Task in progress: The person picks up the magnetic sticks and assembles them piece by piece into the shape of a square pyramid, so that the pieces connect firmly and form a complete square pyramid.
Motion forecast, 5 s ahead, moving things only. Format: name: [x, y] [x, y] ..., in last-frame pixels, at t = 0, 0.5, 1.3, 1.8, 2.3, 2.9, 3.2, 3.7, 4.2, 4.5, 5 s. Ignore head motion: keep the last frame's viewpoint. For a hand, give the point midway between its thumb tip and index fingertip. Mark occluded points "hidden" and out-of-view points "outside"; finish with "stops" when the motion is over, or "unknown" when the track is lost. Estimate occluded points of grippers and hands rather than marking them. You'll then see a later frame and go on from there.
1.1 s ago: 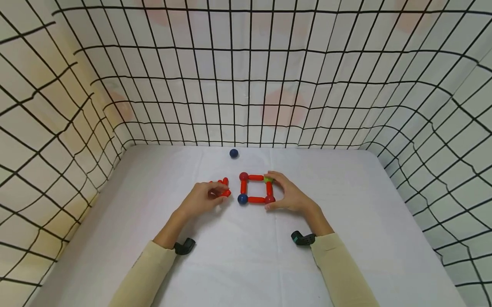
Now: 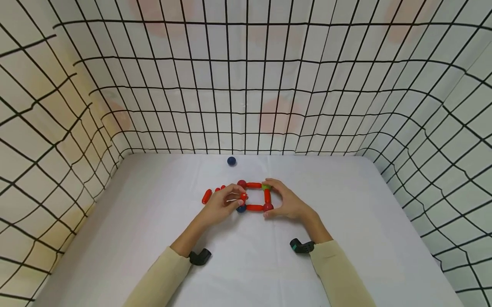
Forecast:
red magnetic stick: [244, 199] [242, 199] [250, 201] [259, 204] [265, 201] stops
red magnetic stick: [207, 196] [207, 196] [207, 196] [207, 196] [207, 196] [207, 196] [207, 195] [207, 187] [228, 190] [241, 197] [243, 199]
left hand: [248, 198] [246, 197] [243, 196] [241, 201] [243, 205] [215, 192] [211, 194] [212, 187] [234, 191] [243, 197] [246, 199]
right hand: [265, 198] [265, 198] [271, 195] [274, 192] [267, 198] stops

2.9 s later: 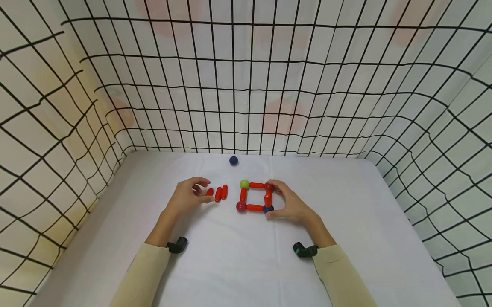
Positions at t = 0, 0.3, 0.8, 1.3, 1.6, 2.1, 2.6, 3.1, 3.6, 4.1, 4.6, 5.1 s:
red magnetic stick: [268, 200] [268, 200] [267, 201] [268, 201] [268, 200] [269, 200] [271, 198] [274, 199] [273, 187] [270, 183] stops
red magnetic stick: [209, 194] [208, 194] [209, 185] [230, 189] [243, 197] [244, 198] [247, 201] [250, 205] [263, 206] [268, 203] stops
left hand: [217, 191] [213, 193] [213, 186] [236, 191] [245, 197] [248, 198] [244, 196] [243, 195] [245, 203] [245, 207] [226, 195] [220, 194]

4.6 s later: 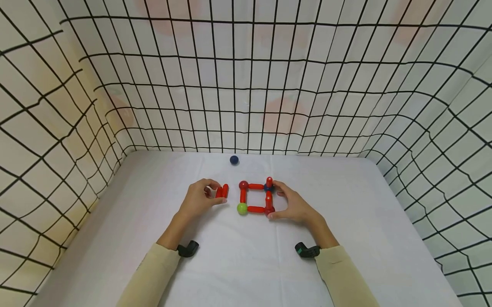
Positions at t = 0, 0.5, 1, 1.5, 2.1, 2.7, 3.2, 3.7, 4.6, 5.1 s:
red magnetic stick: [270, 182] [270, 182] [269, 182] [269, 181] [270, 182] [266, 176] [253, 178] [248, 177] stops
red magnetic stick: [269, 202] [269, 203] [269, 202] [268, 202] [269, 202] [275, 195] [275, 188] [271, 183] stops
red magnetic stick: [219, 193] [218, 192] [216, 186] [236, 191] [244, 199] [251, 201] [263, 206] [265, 202] stops
left hand: [227, 194] [220, 193] [219, 185] [241, 193] [246, 199] [243, 192] [245, 202] [245, 204] [231, 190] [232, 188]

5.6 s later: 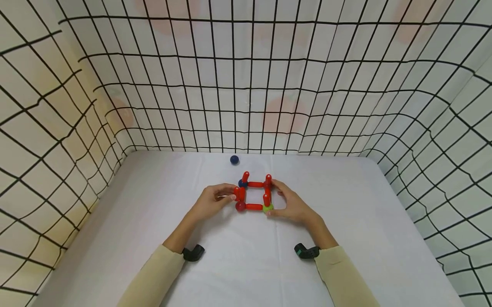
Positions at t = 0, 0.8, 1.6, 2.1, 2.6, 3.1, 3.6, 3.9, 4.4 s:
red magnetic stick: [237, 194] [243, 196] [246, 196] stops
left hand: [240, 193] [247, 196] [250, 197] [251, 196] [247, 189] [250, 191] stops

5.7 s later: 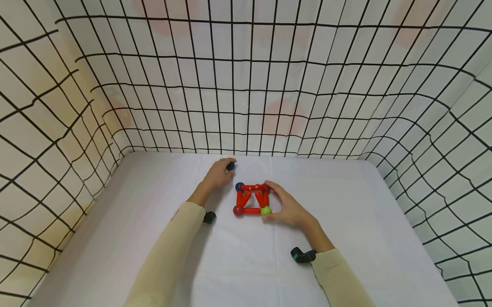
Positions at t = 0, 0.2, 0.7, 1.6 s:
dark blue magnetic ball: [231, 165] [228, 169] [238, 177] [253, 187]
left hand: [238, 166] [237, 169] [245, 177] [259, 189]

